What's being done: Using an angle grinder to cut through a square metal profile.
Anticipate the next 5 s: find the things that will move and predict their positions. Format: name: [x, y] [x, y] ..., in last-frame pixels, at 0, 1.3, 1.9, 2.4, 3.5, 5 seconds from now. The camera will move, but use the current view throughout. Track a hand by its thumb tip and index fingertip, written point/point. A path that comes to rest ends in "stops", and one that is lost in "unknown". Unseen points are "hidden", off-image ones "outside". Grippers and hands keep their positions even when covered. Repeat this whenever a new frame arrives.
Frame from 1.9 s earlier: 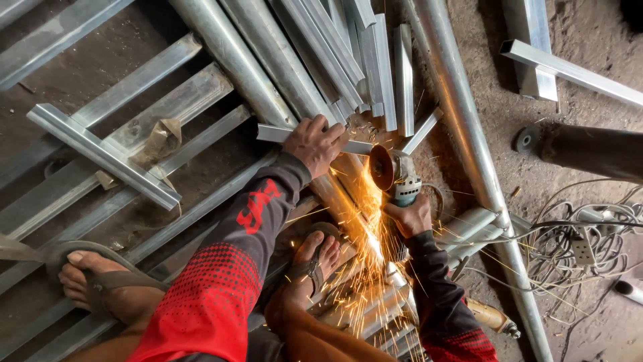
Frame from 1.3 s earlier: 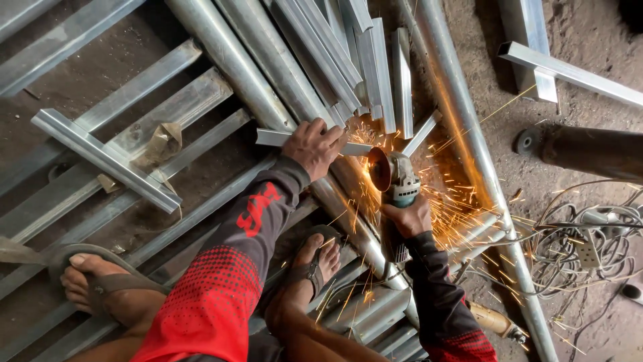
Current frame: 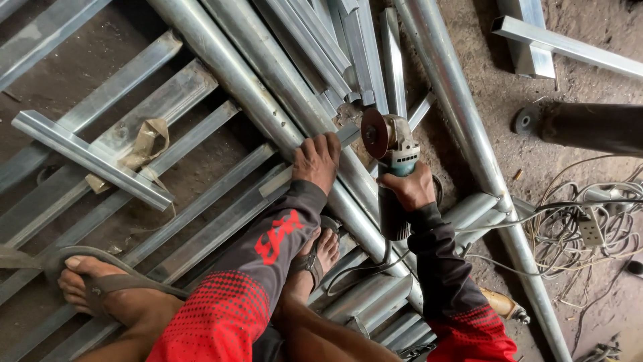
teal angle grinder: [397, 161] [398, 154] [397, 156] [410, 182] [394, 197] [392, 191]
short square metal profile: [311, 160] [312, 159] [312, 159] [308, 163] [305, 143] [306, 144]
left hand: [329, 147]/[325, 140] [319, 149]/[318, 139] [328, 152]/[328, 140] [331, 154]/[336, 140] stops
right hand: [374, 176]/[392, 175] [374, 170]/[389, 170] [370, 173]/[392, 173] [388, 194]/[404, 194] [378, 213]/[389, 209] [370, 205]/[383, 204]

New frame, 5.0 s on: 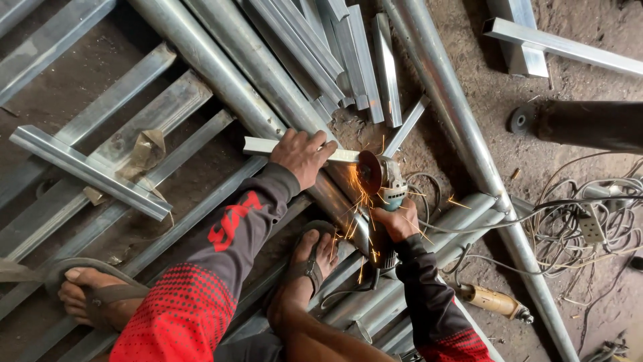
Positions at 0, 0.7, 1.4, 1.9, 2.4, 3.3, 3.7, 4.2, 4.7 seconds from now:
teal angle grinder: [388, 195] [388, 194] [394, 203] [398, 237] [389, 231] [392, 240] [390, 241] [393, 226] [375, 210]
short square metal profile: [301, 151] [302, 151] [299, 156] [318, 176] [306, 140] [363, 143] [325, 58] [314, 7] [314, 7]
left hand: [328, 160]/[334, 143] [329, 161]/[333, 144] [324, 154]/[332, 147] [326, 151]/[330, 169] [298, 114]/[301, 116] [334, 111]/[332, 127] [312, 30]/[291, 63] unknown
right hand: [367, 210]/[379, 208] [368, 204]/[380, 203] [379, 211]/[390, 206] [387, 246]/[384, 238] [371, 244]/[378, 236] [374, 255]/[379, 248] [374, 256]/[378, 248] [372, 237]/[379, 236] [359, 228]/[365, 223]

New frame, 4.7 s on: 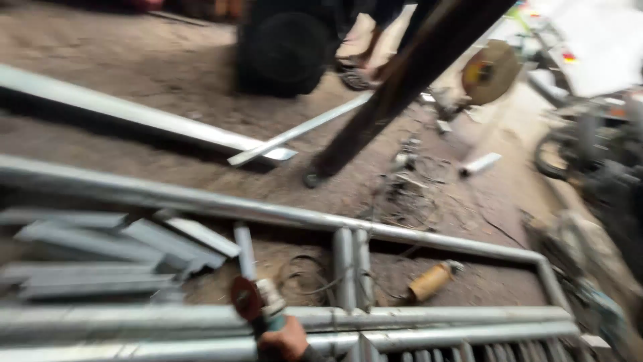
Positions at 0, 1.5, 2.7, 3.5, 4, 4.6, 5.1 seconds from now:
teal angle grinder: [264, 314] [291, 318] [282, 299] [277, 297] [280, 295] stops
short square metal profile: hidden [150, 348] [170, 324] [179, 333] stops
left hand: outside/[243, 345] [182, 301]/[163, 309] [194, 316]/[184, 306] [198, 310]/[196, 314] [199, 309]/[198, 314] [200, 314]/[198, 319] [206, 315]/[201, 313]
right hand: [262, 339]/[268, 330] [288, 339]/[290, 335] [273, 320]/[286, 308] [271, 317]/[282, 303] stops

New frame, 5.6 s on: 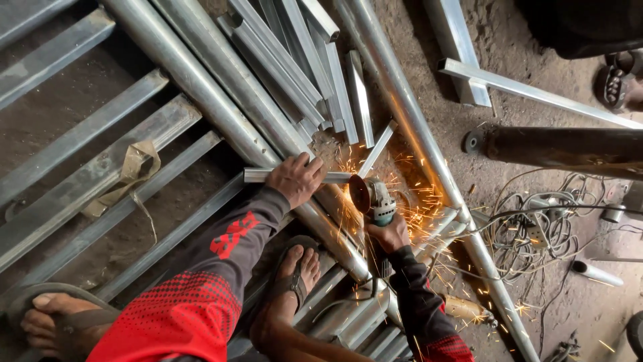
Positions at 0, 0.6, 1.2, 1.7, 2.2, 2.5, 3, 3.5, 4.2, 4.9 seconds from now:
teal angle grinder: [379, 211] [384, 201] [384, 200] [384, 200] [385, 198] [385, 198] [386, 197] [386, 199] [382, 209] [377, 212]
left hand: [316, 173]/[313, 177] [320, 177]/[327, 166] [321, 177]/[327, 168] [322, 178]/[326, 169] [321, 178]/[325, 171] [322, 178]/[324, 172] [321, 177]/[325, 170] [321, 177]/[325, 170] [321, 178]/[323, 174] [304, 175]/[318, 165]
right hand: [362, 225]/[373, 221] [366, 213]/[377, 210] [365, 211]/[376, 209] [363, 212]/[375, 212] [367, 211]/[377, 210] [366, 211]/[376, 212] [365, 210]/[377, 213] [366, 212]/[377, 212] [367, 219]/[378, 221] [358, 225]/[371, 221]

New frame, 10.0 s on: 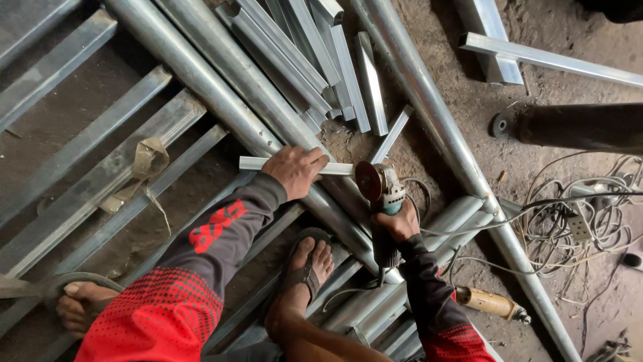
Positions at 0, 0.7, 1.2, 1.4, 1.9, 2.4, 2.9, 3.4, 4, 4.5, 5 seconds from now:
teal angle grinder: [388, 203] [389, 205] [389, 203] [396, 210] [387, 209] [381, 200] [379, 201] [380, 195] [379, 192] [379, 194] [394, 201]
short square metal profile: [296, 166] [296, 167] [297, 168] [292, 162] [291, 149] [292, 150] [292, 150] [292, 151] [292, 151] [291, 151] [294, 171]
left hand: [319, 175]/[324, 160] [314, 173]/[325, 160] [321, 176]/[325, 161] [324, 165]/[318, 156] [317, 153]/[318, 148] [313, 159]/[321, 143] [312, 156]/[319, 145] [311, 156]/[319, 145] [313, 159]/[316, 148] [313, 159]/[318, 147] [314, 167]/[322, 152]
right hand: [369, 215]/[383, 210] [376, 220]/[387, 209] [371, 217]/[386, 210] [374, 223]/[389, 215] [369, 221]/[383, 217] [363, 213]/[377, 208] [361, 214]/[377, 209] [359, 211]/[374, 206] [354, 205]/[370, 202] [360, 204]/[373, 202] [374, 215]/[387, 213]

